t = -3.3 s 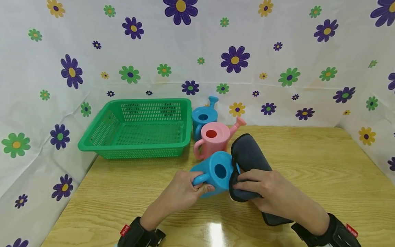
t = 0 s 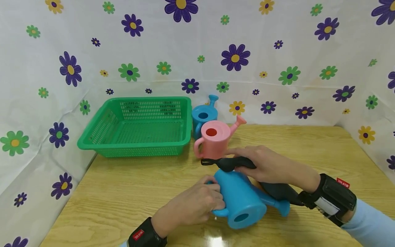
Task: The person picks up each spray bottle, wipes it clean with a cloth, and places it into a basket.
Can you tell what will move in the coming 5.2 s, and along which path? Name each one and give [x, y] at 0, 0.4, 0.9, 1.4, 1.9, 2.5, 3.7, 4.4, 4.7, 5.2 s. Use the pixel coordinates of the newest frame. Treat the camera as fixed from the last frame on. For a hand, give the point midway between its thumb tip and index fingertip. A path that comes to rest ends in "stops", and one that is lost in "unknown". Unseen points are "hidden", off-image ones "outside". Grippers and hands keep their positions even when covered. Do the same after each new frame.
blue plastic watering can: [240, 198] [244, 205] [243, 204] [242, 208] [240, 204] [235, 202] [249, 210] [247, 208] [243, 202] [227, 187]
dark gray and pink cloth: [262, 178] [267, 186] [266, 186] [257, 186] [256, 190] [255, 184] [272, 192] [272, 191] [268, 187] [250, 173]
left hand: [205, 202] [209, 209] [206, 205] [205, 203] [206, 205] [203, 202] [213, 212] [211, 211] [210, 207] [200, 193]
right hand: [223, 163] [223, 172] [227, 183] [228, 200] [226, 192] [227, 203] [225, 178] [225, 172] [226, 174] [226, 186]

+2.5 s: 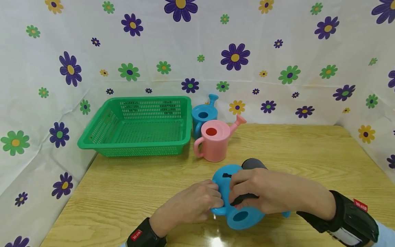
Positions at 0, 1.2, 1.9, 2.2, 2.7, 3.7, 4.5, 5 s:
blue plastic watering can: [235, 201] [249, 210] [247, 207] [243, 202] [227, 187] [234, 193] [238, 196] [241, 198]
dark gray and pink cloth: [254, 184] [272, 191] [272, 190] [268, 187] [250, 172] [251, 175] [260, 180] [264, 180]
left hand: [203, 202] [213, 211] [211, 211] [210, 206] [200, 192] [203, 198] [206, 205] [210, 205]
right hand: [227, 203] [225, 177] [225, 171] [226, 173] [225, 185] [223, 176] [226, 167] [232, 164]

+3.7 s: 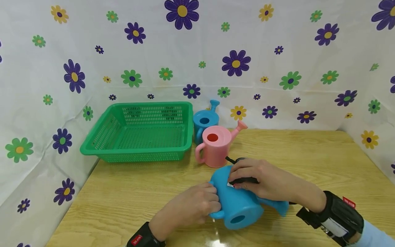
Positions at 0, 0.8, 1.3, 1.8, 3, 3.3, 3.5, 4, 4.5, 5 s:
blue plastic watering can: [236, 199] [240, 203] [243, 204] [241, 202] [230, 195] [236, 200] [239, 202] [243, 206] stops
dark gray and pink cloth: [253, 180] [262, 186] [267, 186] [261, 185] [256, 183] [257, 183] [261, 183] [265, 188] [265, 188] [262, 186]
left hand: [205, 204] [208, 211] [212, 212] [210, 209] [201, 201] [206, 206] [207, 208] [211, 213] stops
right hand: [224, 182] [228, 172] [234, 170] [232, 178] [238, 198] [235, 189] [233, 182] [232, 174] [232, 170] [231, 178]

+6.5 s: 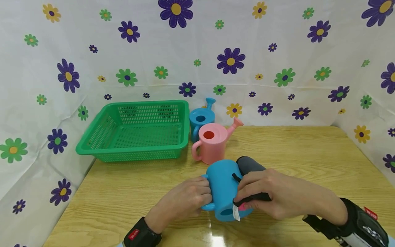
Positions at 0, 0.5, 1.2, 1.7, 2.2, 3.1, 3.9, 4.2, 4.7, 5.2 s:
blue plastic watering can: [226, 190] [232, 195] [238, 200] [238, 199] [237, 199] [228, 190] [227, 191] [227, 191] [232, 195] [235, 199]
dark gray and pink cloth: [254, 180] [256, 184] [265, 184] [265, 183] [266, 185] [256, 178] [257, 180] [257, 180] [260, 186] [268, 185]
left hand: [196, 196] [203, 200] [207, 205] [206, 206] [206, 205] [201, 197] [199, 198] [199, 198] [202, 203] [204, 205]
right hand: [233, 202] [229, 186] [231, 169] [233, 163] [234, 170] [236, 196] [237, 203] [237, 202] [235, 188] [237, 170]

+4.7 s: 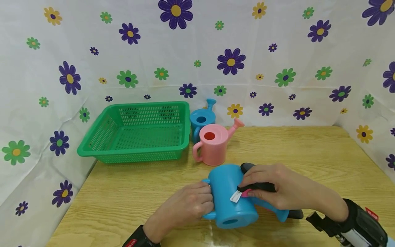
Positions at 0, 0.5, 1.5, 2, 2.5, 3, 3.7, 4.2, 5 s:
dark gray and pink cloth: [260, 187] [268, 187] [264, 181] [262, 158] [253, 176] [255, 176] [258, 177] [254, 178] [255, 178]
right hand: [236, 189] [237, 171] [239, 171] [268, 139] [239, 175] [238, 168] [244, 178] [247, 194] [251, 193]

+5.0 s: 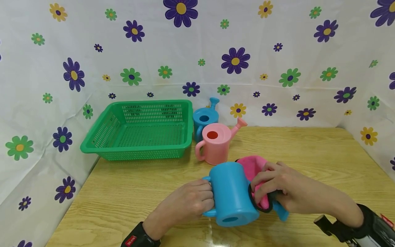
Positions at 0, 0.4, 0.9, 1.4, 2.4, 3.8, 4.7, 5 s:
dark gray and pink cloth: [258, 179] [260, 180] [263, 177] [263, 179] [271, 185] [269, 186] [269, 189] [269, 189]
right hand: [254, 195] [252, 184] [246, 170] [249, 177] [264, 193] [261, 201] [252, 187] [249, 184]

